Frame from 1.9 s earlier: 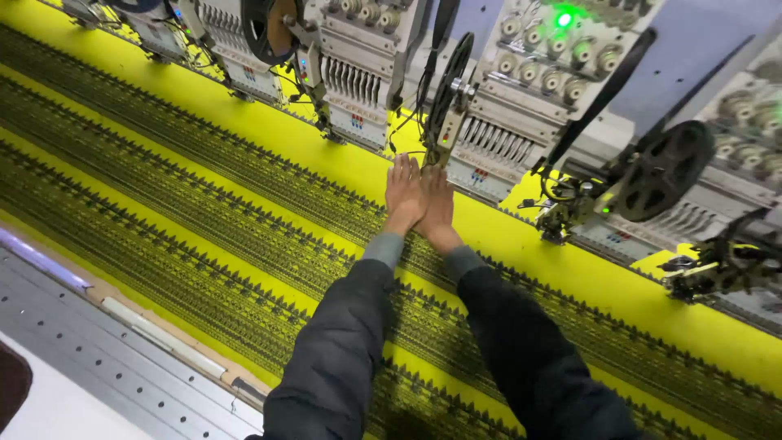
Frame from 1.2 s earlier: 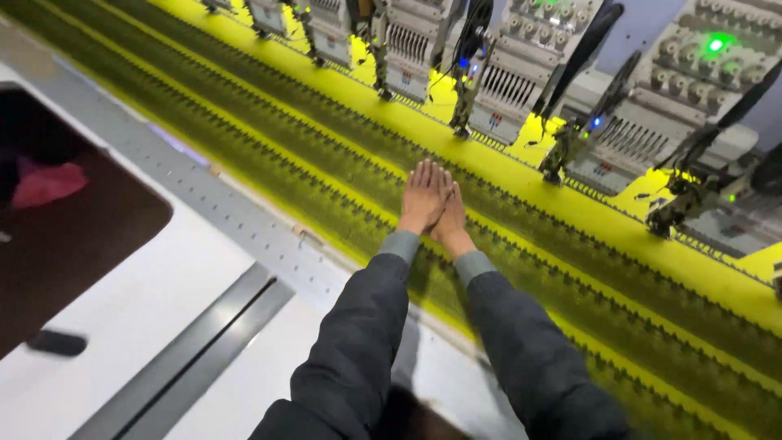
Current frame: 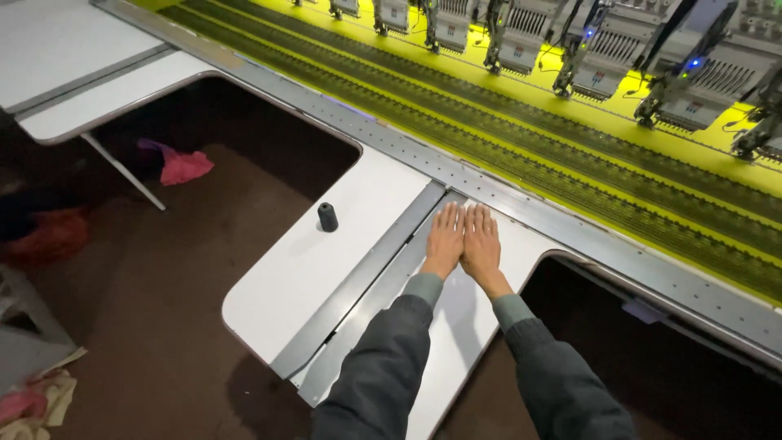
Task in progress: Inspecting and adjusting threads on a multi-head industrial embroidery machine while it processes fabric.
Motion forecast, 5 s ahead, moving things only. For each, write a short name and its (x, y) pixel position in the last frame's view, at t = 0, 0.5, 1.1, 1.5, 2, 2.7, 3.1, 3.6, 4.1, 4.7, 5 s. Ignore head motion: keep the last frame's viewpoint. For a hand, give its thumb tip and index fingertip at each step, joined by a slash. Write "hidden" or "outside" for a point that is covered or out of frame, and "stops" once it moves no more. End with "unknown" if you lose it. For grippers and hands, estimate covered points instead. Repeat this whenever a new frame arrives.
left hand: (464, 230)/(464, 209) (427, 225)/(428, 203) (385, 219)/(392, 198) (379, 190)/(388, 175) (376, 170)/(386, 152) (421, 118)/(432, 105) (452, 108)/(463, 96) (465, 107)/(479, 96) (504, 68)/(503, 70) stops
right hand: (460, 252)/(467, 208) (427, 240)/(432, 205) (377, 231)/(392, 199) (379, 202)/(391, 177) (378, 169)/(392, 154) (415, 131)/(434, 109) (446, 125)/(463, 97) (469, 120)/(480, 105) (509, 100)/(510, 102) stops

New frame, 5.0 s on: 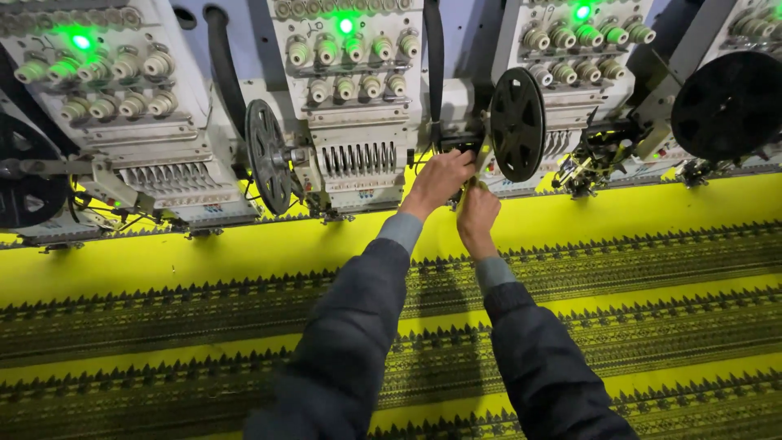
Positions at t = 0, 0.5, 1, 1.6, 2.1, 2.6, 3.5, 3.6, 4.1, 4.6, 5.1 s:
left hand: (465, 168)/(470, 172) (464, 168)/(469, 171) (467, 169)/(466, 178) (462, 170)/(467, 173) (438, 199)/(454, 186) (388, 203)/(386, 202) (404, 172)/(401, 173) (403, 171)/(398, 173) (390, 174)/(389, 177) (391, 178)/(389, 180) (347, 190)/(347, 195)
right hand: (474, 191)/(471, 191) (474, 192)/(469, 194) (474, 191)/(469, 195) (473, 189)/(468, 192) (478, 205)/(480, 176) (418, 222)/(435, 202) (411, 181)/(409, 181) (409, 183)/(410, 185) (406, 184)/(405, 188) (405, 187)/(409, 190) (391, 213)/(392, 221)

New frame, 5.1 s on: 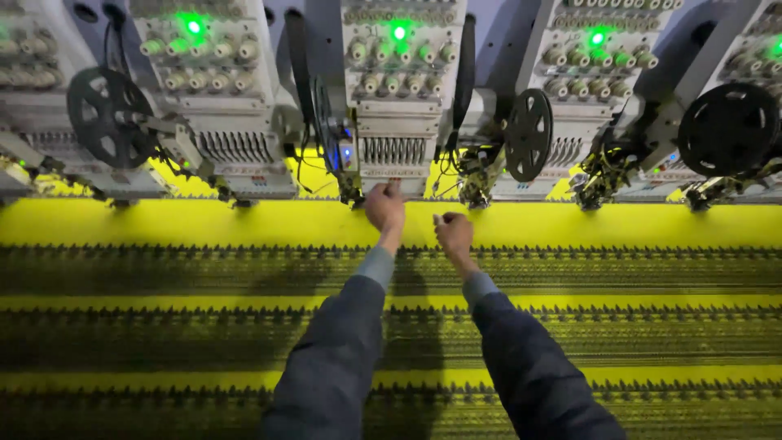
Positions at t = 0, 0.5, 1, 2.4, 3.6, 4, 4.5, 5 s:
left hand: (397, 188)/(396, 193) (402, 171)/(399, 176) (426, 172)/(420, 177) (419, 174)/(419, 184) (392, 187)/(397, 197) (292, 204)/(292, 201) (361, 176)/(360, 182) (370, 175)/(371, 183)
right hand: (437, 215)/(436, 224) (423, 208)/(422, 213) (433, 199)/(428, 203) (426, 193)/(426, 196) (408, 207)/(414, 207) (347, 235)/(349, 239) (373, 204)/(376, 201) (380, 195)/(382, 196)

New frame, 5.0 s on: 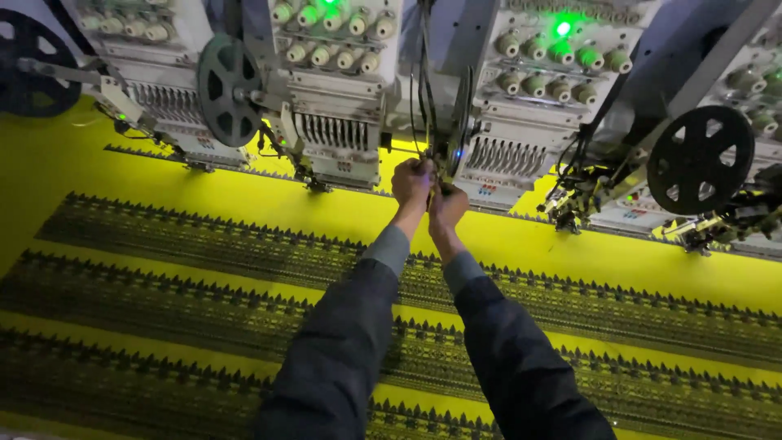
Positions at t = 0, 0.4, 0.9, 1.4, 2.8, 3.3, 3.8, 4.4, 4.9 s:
left hand: (430, 160)/(429, 169) (429, 162)/(430, 169) (415, 161)/(429, 172) (424, 159)/(421, 170) (272, 203)/(277, 206) (231, 157)/(236, 152) (245, 142)/(244, 140) (229, 143)/(236, 153) (121, 159)/(128, 162)
right hand: (435, 182)/(437, 184) (427, 185)/(430, 187) (429, 183)/(428, 185) (429, 182)/(429, 181) (301, 215)/(308, 190) (279, 178)/(282, 170) (267, 155)/(268, 158) (268, 160)/(274, 162) (157, 179)/(170, 183)

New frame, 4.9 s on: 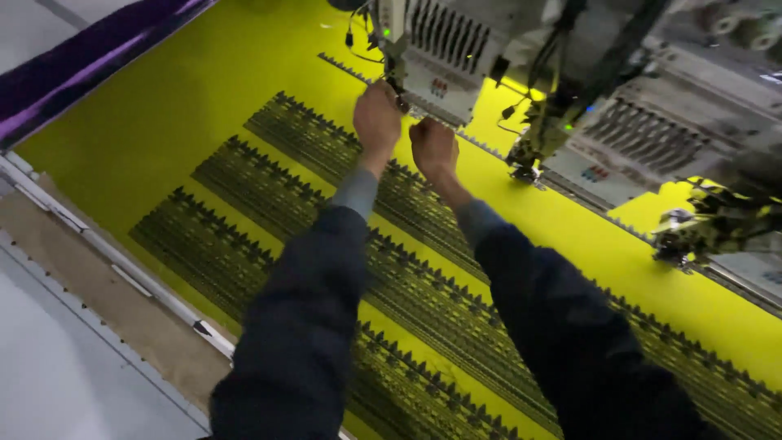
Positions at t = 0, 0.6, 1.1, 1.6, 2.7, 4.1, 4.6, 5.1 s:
left hand: (390, 93)/(392, 97) (347, 20)/(346, 16) (345, 12)/(347, 17) (364, 30)/(355, 20) (454, 210)/(452, 154) (675, 412)/(711, 363) outside/(668, 422) outside/(637, 434)
right hand: (410, 128)/(416, 135) (352, 54)/(355, 57) (365, 53)/(364, 60) (357, 50)/(363, 56) (464, 242)/(463, 165) (642, 403)/(712, 356) outside/(650, 412) outside/(631, 433)

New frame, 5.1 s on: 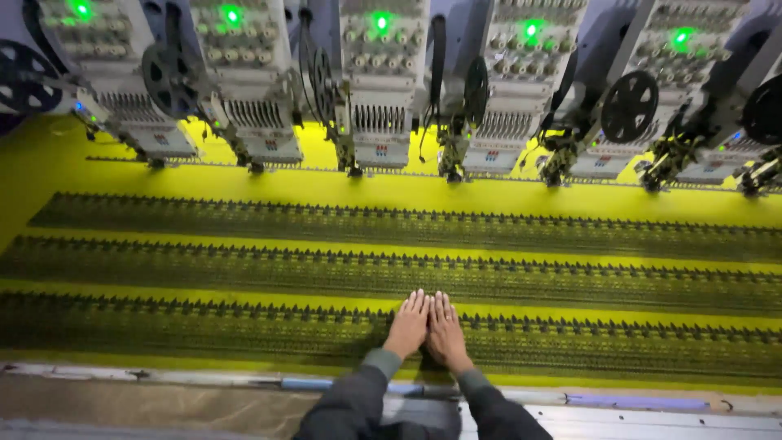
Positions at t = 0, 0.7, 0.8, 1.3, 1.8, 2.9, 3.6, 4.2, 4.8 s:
left hand: (426, 318)/(431, 294) (436, 337)/(426, 306) (429, 339)/(427, 306) (426, 327)/(425, 302) (435, 308)/(425, 287) (432, 303)/(432, 282) (456, 295)/(450, 276) (463, 303)/(461, 282) (462, 322)/(465, 286)
right hand: (423, 328)/(430, 297) (419, 333)/(427, 301) (420, 333)/(428, 300) (420, 333)/(426, 297) (422, 318)/(425, 282) (426, 312)/(431, 286) (453, 304)/(453, 279) (462, 304)/(466, 281) (464, 317)/(471, 287)

